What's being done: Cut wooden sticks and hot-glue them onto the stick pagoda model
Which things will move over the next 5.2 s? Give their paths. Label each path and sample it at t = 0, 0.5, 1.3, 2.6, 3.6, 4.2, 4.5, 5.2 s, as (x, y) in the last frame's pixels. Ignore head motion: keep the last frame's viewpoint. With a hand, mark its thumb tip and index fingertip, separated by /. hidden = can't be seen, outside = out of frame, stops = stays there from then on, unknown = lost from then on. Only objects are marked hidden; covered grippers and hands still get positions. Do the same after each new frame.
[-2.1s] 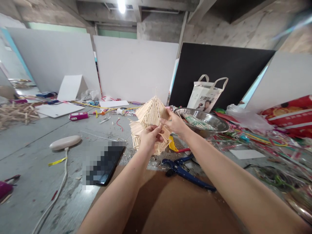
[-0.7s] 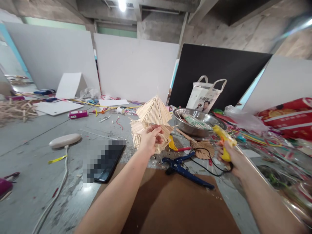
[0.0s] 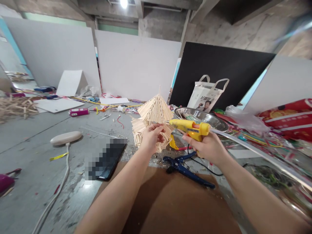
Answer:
yellow hot glue gun: (192, 128) (184, 128) (184, 127) (190, 122) (213, 159) (215, 165) stops
left hand: (164, 126)/(162, 127) (163, 127)/(162, 127) (164, 127)/(163, 126) (166, 132)/(167, 132) (188, 210)/(180, 207) unknown
right hand: (184, 136)/(185, 137) (178, 136)/(177, 130) (178, 136)/(177, 128) (183, 130)/(184, 132) (207, 157)/(214, 164) unknown

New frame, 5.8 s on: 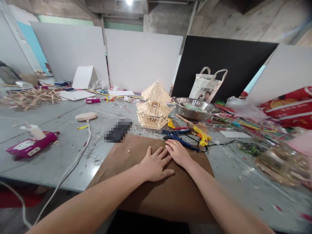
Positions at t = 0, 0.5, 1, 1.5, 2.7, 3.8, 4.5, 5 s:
left hand: (175, 172)/(174, 155) (174, 171)/(172, 154) (170, 169)/(169, 155) (160, 141)/(159, 145) (162, 144)/(160, 147) (163, 143)/(164, 147) stops
right hand: (167, 145)/(165, 143) (164, 145)/(163, 144) (164, 141)/(163, 145) (165, 142)/(165, 143) (167, 139)/(166, 142) (186, 104)/(189, 107) unknown

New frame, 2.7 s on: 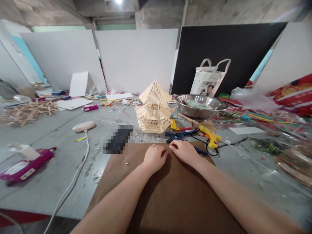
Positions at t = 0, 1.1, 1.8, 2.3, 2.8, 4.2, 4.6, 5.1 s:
chopsticks in green-printed wrapper: hidden hidden hidden hidden hidden (180, 148) (173, 141) (175, 140)
left hand: (166, 151)/(165, 155) (167, 150)/(168, 154) (167, 150)/(168, 154) (167, 149)/(168, 154) (167, 149)/(168, 154) (177, 156)/(173, 162) (168, 150)/(162, 156) (166, 150)/(165, 155)
right hand: (171, 146)/(171, 148) (188, 102)/(191, 105) unknown

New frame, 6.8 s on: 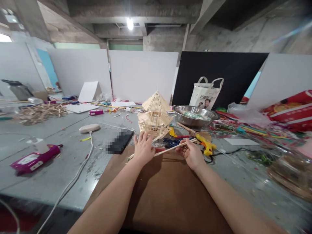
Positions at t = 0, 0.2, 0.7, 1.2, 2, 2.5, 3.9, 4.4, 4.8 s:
blue cutting pliers: (175, 143) (175, 143) (175, 143) (175, 143) (175, 143) (175, 143) (175, 143) (179, 145) (188, 128)
chopsticks in green-printed wrapper: (152, 142) (145, 147) stops
red and clear chopstick wrapper: (158, 150) (156, 161) (149, 194) (149, 194) (169, 202) (191, 192) (194, 183) stops
wooden chopstick: (175, 147) (176, 146) (175, 145) (172, 142) (167, 139) (166, 139) (167, 144) (164, 136) (161, 132)
wooden chopstick: (175, 148) (176, 146) (176, 147) (176, 145) (172, 141) (171, 141) (168, 145) (166, 137) (164, 135)
left hand: (153, 147)/(154, 136) (166, 154)/(165, 149) (163, 151)/(161, 155) (160, 149)/(158, 154) (158, 147)/(157, 153) (158, 147)/(157, 152) (158, 150)/(156, 153) (156, 146)/(156, 150) (156, 145)/(155, 146)
right hand: (186, 138)/(184, 142) (183, 139)/(179, 142) (177, 143)/(174, 143) (181, 141)/(178, 145) (163, 175)/(155, 163) (168, 158)/(165, 169) (200, 143)/(204, 143) (183, 150)/(185, 151) (188, 138)/(190, 140)

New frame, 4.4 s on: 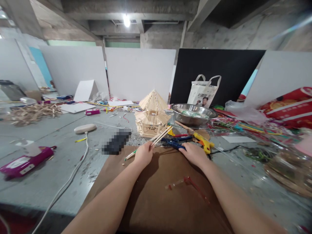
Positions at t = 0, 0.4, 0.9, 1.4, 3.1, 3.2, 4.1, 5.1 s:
blue cutting pliers: (177, 144) (184, 127) (189, 132) (197, 132) (195, 135) (189, 135) (167, 148) (170, 144)
wooden chopstick: (161, 135) (159, 132) (159, 131) (159, 135) (162, 130) (162, 130) (172, 135) (172, 128)
wooden chopstick: (163, 136) (160, 134) (164, 135) (163, 137) (161, 150) stops
left hand: (153, 146)/(153, 149) (153, 145)/(152, 145) (155, 145)/(155, 145) (155, 146)/(153, 148) (155, 142)/(157, 145) (155, 142)/(155, 143) (159, 145)/(161, 148) (159, 144)/(160, 146)
right hand: (181, 148)/(182, 150) (186, 136)/(188, 139) (184, 139)/(183, 135) (188, 140)/(189, 130) (185, 142)/(183, 137) (184, 144)/(184, 133) (176, 158)/(169, 141) (176, 154)/(172, 140)

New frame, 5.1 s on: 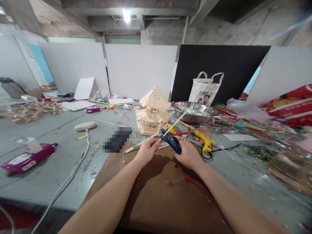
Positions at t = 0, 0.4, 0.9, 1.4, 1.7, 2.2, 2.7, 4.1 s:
blue cutting pliers: (172, 141) (170, 143) (170, 144) (169, 145) (170, 143) (182, 134) (172, 142) (174, 140)
wooden chopstick: (173, 125) (175, 127) (178, 127) (174, 127) (176, 126) (168, 132) (160, 137) (158, 139)
left hand: (160, 142)/(161, 144) (159, 141)/(159, 148) (160, 144)/(164, 143) (162, 144)/(160, 148) (160, 145)/(161, 146) (153, 145)/(151, 148) (156, 141)/(159, 137) (157, 142)/(158, 144)
right hand: (177, 152)/(173, 138) (176, 154)/(172, 138) (176, 155)/(172, 138) (176, 156)/(170, 138) (178, 153)/(173, 135) (182, 144)/(181, 136) (176, 153)/(171, 140) (177, 152)/(174, 146)

